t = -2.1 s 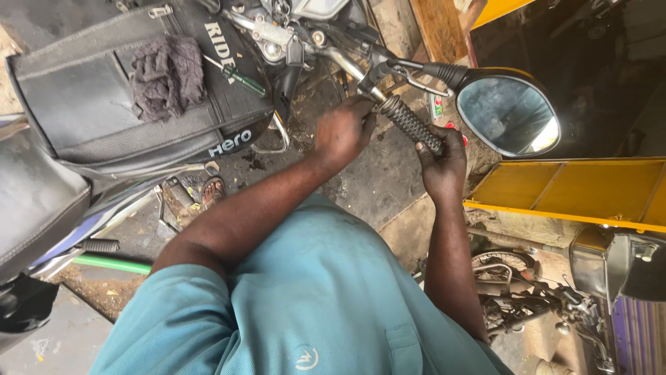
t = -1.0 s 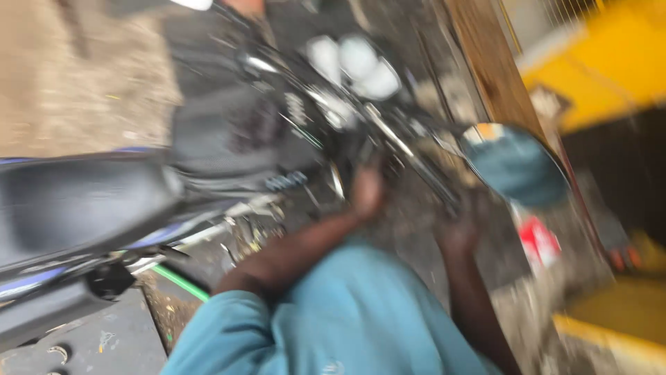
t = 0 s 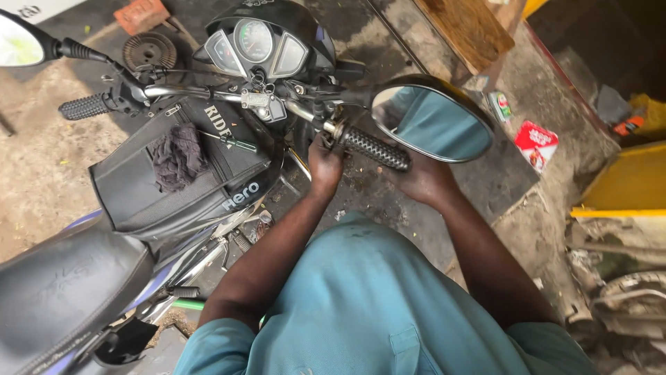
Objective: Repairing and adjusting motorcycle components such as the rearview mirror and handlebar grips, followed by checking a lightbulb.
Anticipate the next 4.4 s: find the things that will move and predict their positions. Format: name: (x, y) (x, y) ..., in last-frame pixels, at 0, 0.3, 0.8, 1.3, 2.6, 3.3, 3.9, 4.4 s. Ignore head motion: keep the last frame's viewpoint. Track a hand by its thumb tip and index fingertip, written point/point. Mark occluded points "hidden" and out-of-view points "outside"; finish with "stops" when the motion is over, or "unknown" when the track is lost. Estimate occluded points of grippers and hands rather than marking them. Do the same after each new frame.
dark purple rag: (178, 157) (178, 157) (178, 157) (178, 157) (177, 163) (144, 179) (142, 184) (132, 178)
left hand: (343, 141)/(343, 135) (349, 147)/(348, 139) (344, 149)/(344, 138) (341, 151)/(342, 141) (151, 170)/(158, 167) (132, 194)/(138, 190) (126, 195)/(137, 180) (116, 185)/(116, 183)
right hand: (379, 171)/(384, 143) (375, 164)/(374, 137) (371, 158)/(372, 150) (372, 163)/(386, 127) (222, 156)/(220, 146) (171, 199)/(165, 166) (182, 195)/(168, 170) (205, 175)/(196, 156)

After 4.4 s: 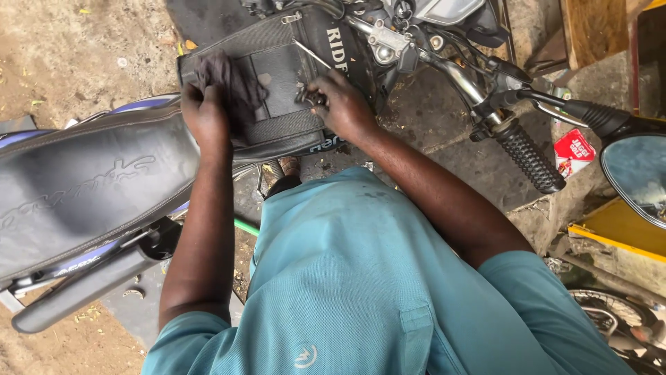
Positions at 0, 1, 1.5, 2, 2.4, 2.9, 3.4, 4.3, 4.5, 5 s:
green-handled screwdriver: (316, 57) (316, 57) (316, 57) (316, 57) (316, 57) (316, 57) (316, 57) outside outside (636, 86)
black switch housing cover: (309, 97) (463, 130) (496, 158) (499, 121) (503, 124) (503, 124) (491, 126) stops
left hand: (213, 91)/(211, 87) (411, 134)/(409, 104) (476, 133)/(477, 141) (486, 108)/(473, 108) (507, 113)/(495, 120) (502, 109)/(491, 115) (498, 114)/(485, 124) (500, 109)/(491, 112) (497, 112)/(491, 116) (496, 113)/(493, 119)
right hand: (312, 111)/(312, 87) (456, 139)/(476, 110) (488, 178)/(535, 133) (478, 133)/(518, 106) (480, 137)/(519, 107) (479, 137)/(514, 106) (378, 128)/(381, 113) outside outside outside

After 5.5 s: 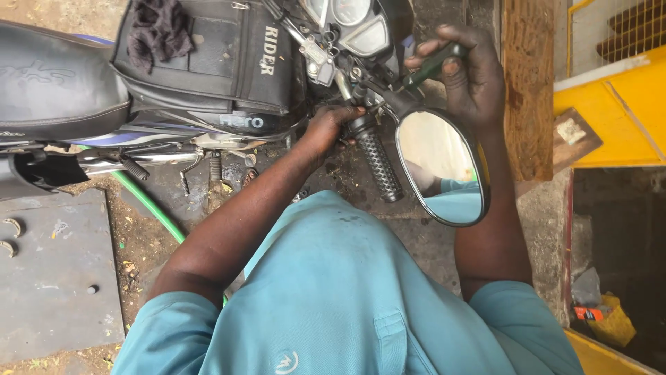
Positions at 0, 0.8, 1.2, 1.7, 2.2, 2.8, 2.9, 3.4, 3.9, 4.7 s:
green-handled screwdriver: (419, 74) (428, 79) (412, 103) (422, 89) (417, 90) (427, 88) (427, 80) (433, 88) (426, 77) (488, 26)
right hand: (445, 66)/(443, 32) (433, 60)/(453, 17) (429, 78)/(447, 22) (433, 59)/(454, 27) (426, 76)/(433, 42) (434, 75)/(438, 43) (425, 69)/(452, 23) (435, 72)/(445, 39) (423, 57)/(448, 27) (513, 2)/outside

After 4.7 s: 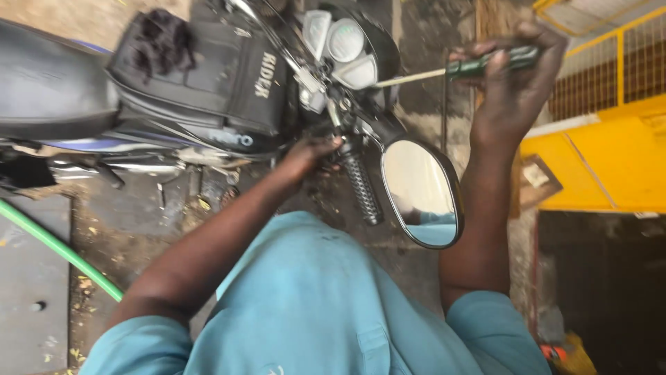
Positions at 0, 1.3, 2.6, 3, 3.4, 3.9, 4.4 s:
green-handled screwdriver: (463, 69) (376, 94) (383, 92) (368, 109) (361, 95) hidden hidden
left hand: (337, 140)/(342, 153) (343, 133)/(342, 126) (388, 114)/(394, 79) (379, 114)/(380, 87) (362, 108)/(367, 92) (369, 114)/(370, 100) (361, 114)/(365, 101)
right hand: (484, 52)/(504, 31) (367, 92)/(381, 64) unknown

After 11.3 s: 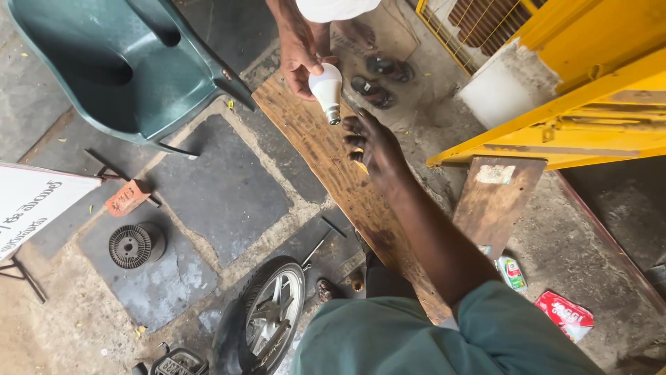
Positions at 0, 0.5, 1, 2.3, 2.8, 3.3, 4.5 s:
white light bulb: (327, 90) (326, 102) (362, 216) outside outside outside outside
right hand: (361, 112)/(346, 124) (329, 130)/(326, 130) (359, 248)/(363, 228) outside outside outside outside

